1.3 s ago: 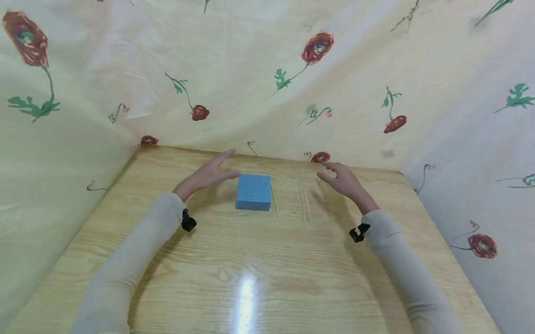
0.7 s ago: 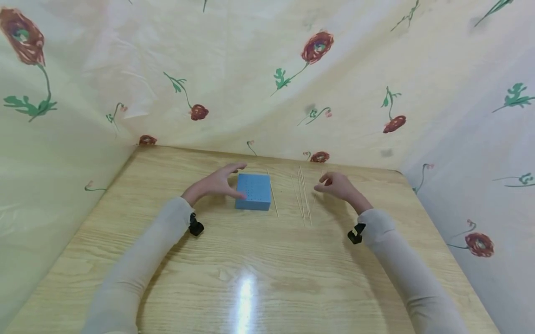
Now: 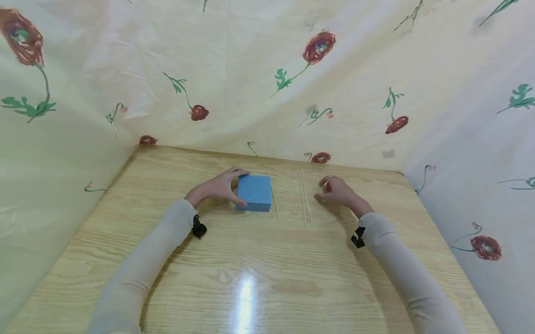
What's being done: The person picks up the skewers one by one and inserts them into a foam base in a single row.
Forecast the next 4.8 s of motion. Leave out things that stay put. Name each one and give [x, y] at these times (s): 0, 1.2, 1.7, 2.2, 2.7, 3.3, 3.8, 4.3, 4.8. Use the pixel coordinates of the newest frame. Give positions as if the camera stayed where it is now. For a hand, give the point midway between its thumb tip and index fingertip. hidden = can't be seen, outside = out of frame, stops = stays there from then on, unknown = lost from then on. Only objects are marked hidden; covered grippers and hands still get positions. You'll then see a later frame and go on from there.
thin wooden skewer: [306, 194] [324, 187] [324, 191] [325, 191] [326, 193] [323, 186] [320, 176] [310, 164] [298, 154]
right hand: [327, 191] [333, 189] [336, 194] [336, 195] [337, 195] [334, 187] [330, 177] [319, 167] [306, 156]

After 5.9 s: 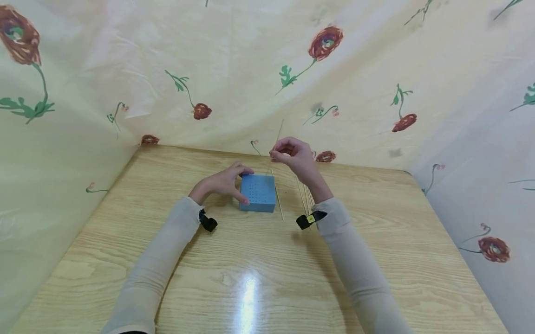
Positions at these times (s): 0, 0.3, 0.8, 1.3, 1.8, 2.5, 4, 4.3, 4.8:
thin wooden skewer: [274, 149] [267, 150] [258, 148] [253, 149] [251, 150] stops
right hand: [281, 152] [274, 151] [265, 151] [260, 150] [259, 151] stops

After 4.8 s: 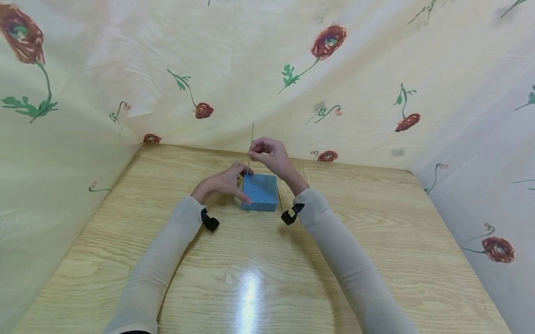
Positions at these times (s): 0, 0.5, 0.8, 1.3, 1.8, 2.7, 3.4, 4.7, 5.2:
right hand: [257, 152] [257, 152] [257, 152] [257, 152] [257, 152] [274, 151] [309, 166] [323, 191] [324, 191]

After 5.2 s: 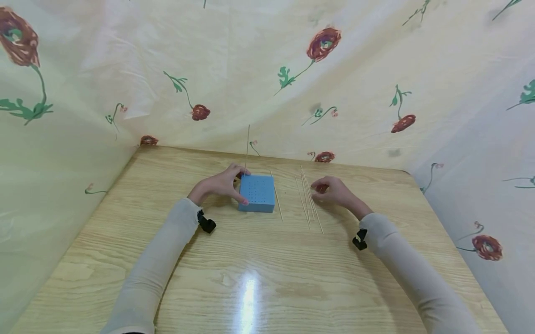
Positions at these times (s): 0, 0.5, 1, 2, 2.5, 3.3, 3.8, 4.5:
thin wooden skewer: [315, 208] [314, 207] [315, 208] [325, 197] [328, 197] [327, 199] [327, 199] [325, 188]
right hand: [321, 192] [321, 193] [321, 194] [332, 194] [338, 199] [338, 202] [337, 201] [334, 188]

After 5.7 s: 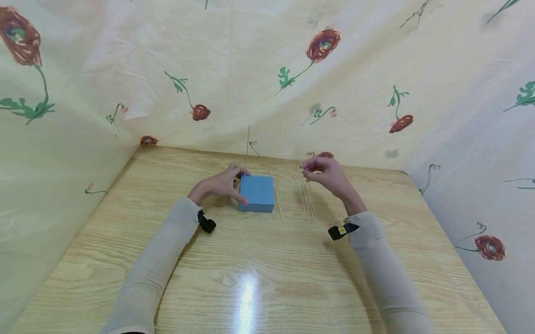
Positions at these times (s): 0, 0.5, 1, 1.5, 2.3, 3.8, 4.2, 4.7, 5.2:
thin wooden skewer: [304, 174] [289, 164] [277, 155] [266, 147] [254, 149] stops
right hand: [311, 171] [295, 160] [284, 152] [274, 145] [262, 145] stops

